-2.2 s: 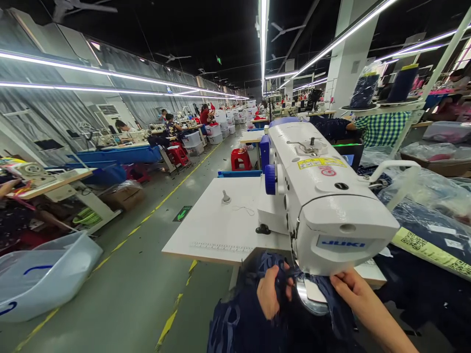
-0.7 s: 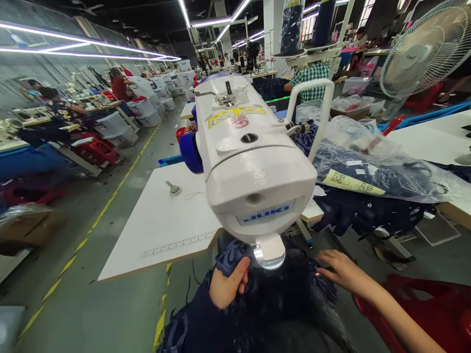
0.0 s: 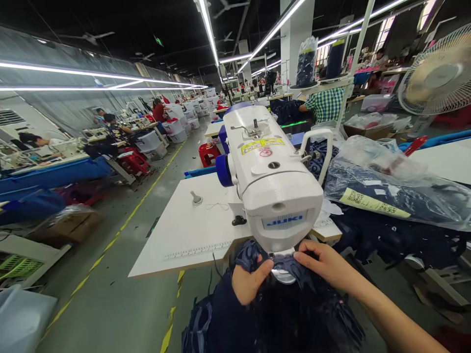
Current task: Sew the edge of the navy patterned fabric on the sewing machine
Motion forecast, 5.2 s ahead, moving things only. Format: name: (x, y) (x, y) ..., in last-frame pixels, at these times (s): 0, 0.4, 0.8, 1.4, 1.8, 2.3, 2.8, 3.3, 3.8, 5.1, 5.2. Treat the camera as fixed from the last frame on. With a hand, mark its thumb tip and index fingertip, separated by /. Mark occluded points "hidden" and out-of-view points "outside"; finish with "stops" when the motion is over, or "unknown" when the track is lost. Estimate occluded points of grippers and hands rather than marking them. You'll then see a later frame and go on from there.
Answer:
navy patterned fabric: (272, 309) (274, 297) (276, 293) (277, 298) (275, 304) (274, 301) stops
left hand: (268, 262)/(260, 267) (271, 252)/(269, 246) (275, 251)/(270, 244) (277, 251)/(274, 248) (281, 255)/(278, 254) (276, 250)/(273, 242) (278, 249)/(273, 242) (272, 249)/(268, 242) (266, 249)/(259, 237) (269, 249)/(268, 246) (269, 248)/(268, 245)
right hand: (295, 256)/(305, 266) (297, 205)/(295, 205) (295, 204)/(294, 199) (295, 245)/(296, 252) (286, 256)/(286, 263) (295, 257)/(284, 255) (284, 247)/(279, 236) (295, 243)/(292, 245) stops

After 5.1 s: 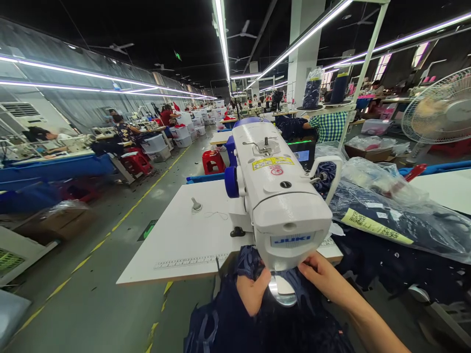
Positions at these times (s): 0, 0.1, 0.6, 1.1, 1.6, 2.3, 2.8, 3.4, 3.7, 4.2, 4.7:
navy patterned fabric: (272, 322) (273, 322) (266, 321) (256, 329) (255, 333) (274, 348) outside (266, 345) (268, 330) (272, 328) (272, 321)
left hand: (269, 265)/(268, 262) (270, 265)/(268, 261) (270, 265)/(265, 266) (247, 267)/(260, 272) (249, 271)/(257, 278) (253, 276)/(253, 281) (274, 299)/(275, 315) (288, 334)/(285, 339) (267, 276)/(261, 277) (284, 291)/(276, 294) (272, 272)/(267, 273)
right hand: (298, 264)/(296, 263) (298, 264)/(295, 262) (297, 264)/(297, 266) (296, 264)/(286, 252) (295, 265)/(290, 262) (331, 310)/(320, 299) (310, 302)/(299, 295) (302, 349)/outside (298, 277)/(309, 290) (290, 279)/(279, 274) (308, 250)/(303, 251)

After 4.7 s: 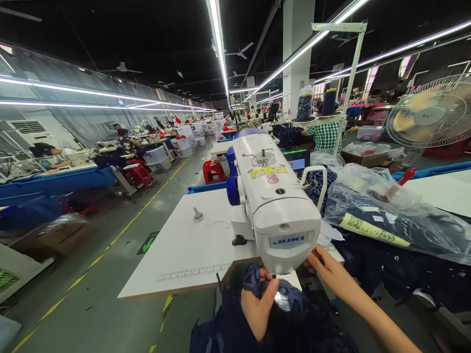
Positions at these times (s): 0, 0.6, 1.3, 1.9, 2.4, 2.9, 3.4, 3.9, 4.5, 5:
left hand: (275, 278)/(270, 279) (273, 273)/(269, 277) (278, 276)/(273, 276) (280, 276)/(276, 281) (285, 278)/(282, 278) (281, 276)/(276, 279) (279, 275)/(272, 280) (279, 274)/(273, 278) (278, 274)/(273, 275) (271, 272)/(269, 265)
right hand: (308, 255)/(304, 257) (304, 239)/(299, 243) (304, 223)/(299, 225) (298, 272)/(296, 282) (302, 287)/(287, 277) (304, 275)/(305, 280) (304, 277)/(291, 275) (299, 279)/(285, 275) (285, 268)/(277, 248) (302, 267)/(295, 265)

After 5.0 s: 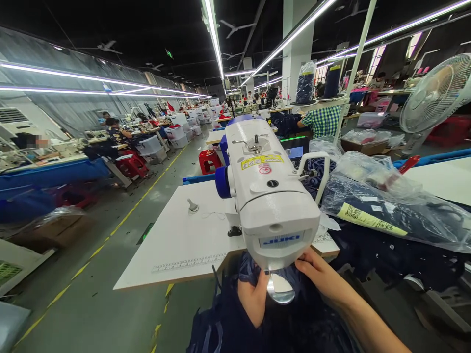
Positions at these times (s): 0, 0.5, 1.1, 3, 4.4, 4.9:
navy patterned fabric: (272, 324) (274, 321) (273, 323) outside (267, 341) (268, 319)
left hand: (265, 266)/(263, 258) (264, 264)/(262, 256) (263, 265)/(262, 260) (237, 278)/(249, 275) (275, 289)/(269, 308) (269, 269)/(269, 264)
right hand: (296, 260)/(289, 258) (297, 261)/(290, 257) (296, 263)/(293, 260) (291, 264)/(285, 252) (300, 285)/(299, 286) (296, 227)/(293, 231)

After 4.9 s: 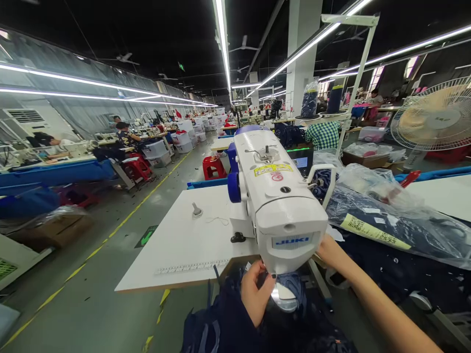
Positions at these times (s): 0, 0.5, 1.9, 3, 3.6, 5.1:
right hand: (300, 235)/(297, 238) (296, 218)/(294, 213) (295, 280)/(286, 277) (301, 269)/(294, 265) (300, 271)/(295, 267) (298, 270)/(294, 270)

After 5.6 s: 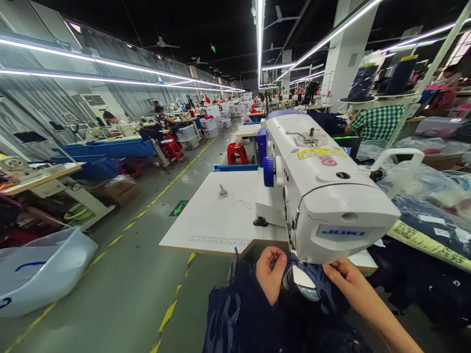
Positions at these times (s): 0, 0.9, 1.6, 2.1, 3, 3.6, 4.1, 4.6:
navy patterned fabric: (287, 319) (278, 351) (270, 352) (271, 350) (280, 340) (292, 317) (294, 303) (295, 300)
left hand: (284, 253)/(284, 258) (270, 252)/(270, 257) (279, 254)/(277, 262) (308, 294)/(315, 330) (295, 325)/(304, 310) (298, 276)/(287, 278) (301, 261)/(301, 256) (301, 258)/(297, 257)
right hand: (322, 261)/(314, 251) (365, 321)/(359, 312) (272, 335)/(273, 335) (327, 295)/(320, 298) (309, 319)/(307, 329) (326, 275)/(326, 278) (328, 230)/(326, 234) (324, 218)/(323, 212)

